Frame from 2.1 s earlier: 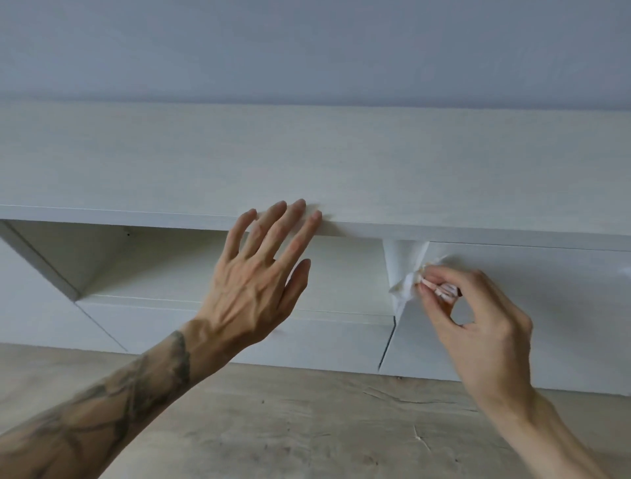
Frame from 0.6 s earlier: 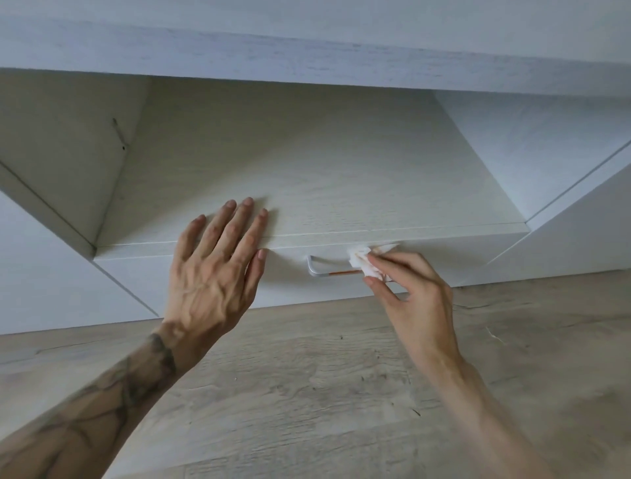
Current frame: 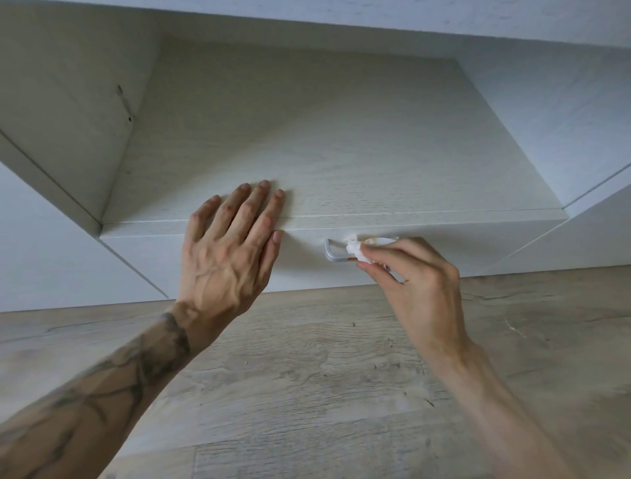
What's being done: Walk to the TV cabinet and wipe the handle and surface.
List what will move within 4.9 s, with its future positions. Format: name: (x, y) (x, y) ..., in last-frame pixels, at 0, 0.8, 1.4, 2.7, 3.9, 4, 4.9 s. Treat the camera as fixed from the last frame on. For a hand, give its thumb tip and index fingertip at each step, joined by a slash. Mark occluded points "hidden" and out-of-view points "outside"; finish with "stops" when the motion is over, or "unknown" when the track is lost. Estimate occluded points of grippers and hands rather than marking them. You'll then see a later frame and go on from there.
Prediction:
crumpled white wet wipe: (361, 248) (356, 247) (341, 246) (354, 246) (393, 252) (394, 253) (326, 252)
right hand: (369, 262)/(370, 244) (364, 262)/(363, 246) (348, 262)/(347, 248) (365, 260)/(364, 245) (401, 259)/(398, 240) (404, 259)/(398, 239) (341, 254)/(337, 246)

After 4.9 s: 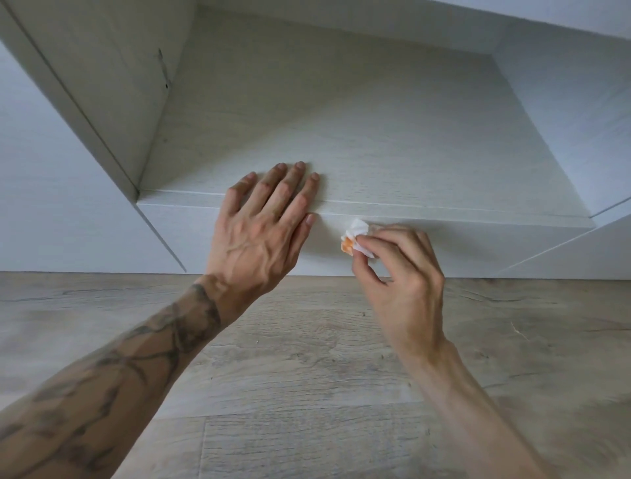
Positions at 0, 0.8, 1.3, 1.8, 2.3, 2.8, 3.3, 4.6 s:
crumpled white wet wipe: (356, 239) (350, 236) (357, 243) (407, 244) (388, 244) outside hidden outside
left hand: (305, 209)/(303, 168) (304, 210)/(302, 168) (303, 210)/(302, 169) (305, 215)/(306, 171) (275, 242)/(281, 198) outside unknown
right hand: (370, 242)/(368, 234) (360, 241)/(360, 232) (369, 250)/(363, 241) (430, 254)/(427, 243) (400, 261)/(406, 245) outside unknown

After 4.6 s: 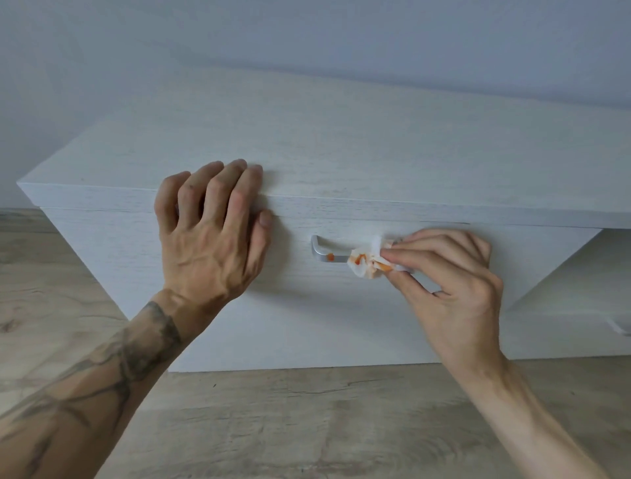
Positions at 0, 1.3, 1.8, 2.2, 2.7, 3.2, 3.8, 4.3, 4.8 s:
crumpled white wet wipe: (372, 261) (324, 255) (321, 254) (383, 259) (353, 258) (398, 245) (396, 256) (394, 260) (344, 254)
right hand: (388, 262)/(389, 254) (339, 257)/(336, 254) (329, 257)/(327, 251) (405, 262)/(402, 254) (376, 263)/(373, 253) (418, 254)/(413, 235) (408, 267)/(408, 253) (416, 266)/(409, 248) (364, 259)/(359, 254)

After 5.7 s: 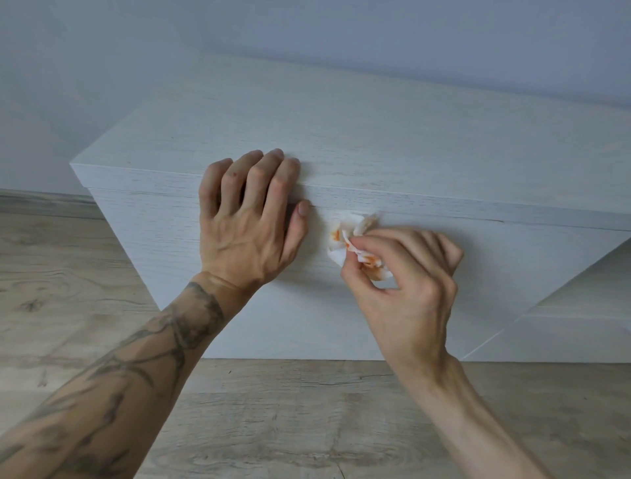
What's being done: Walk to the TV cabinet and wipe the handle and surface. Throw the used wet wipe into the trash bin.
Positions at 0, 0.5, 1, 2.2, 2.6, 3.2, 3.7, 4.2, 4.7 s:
crumpled white wet wipe: (354, 244) (355, 243) (378, 244) hidden hidden hidden hidden hidden outside
right hand: (359, 244)/(355, 246) (365, 247)/(365, 243) (389, 252)/(391, 240) unknown

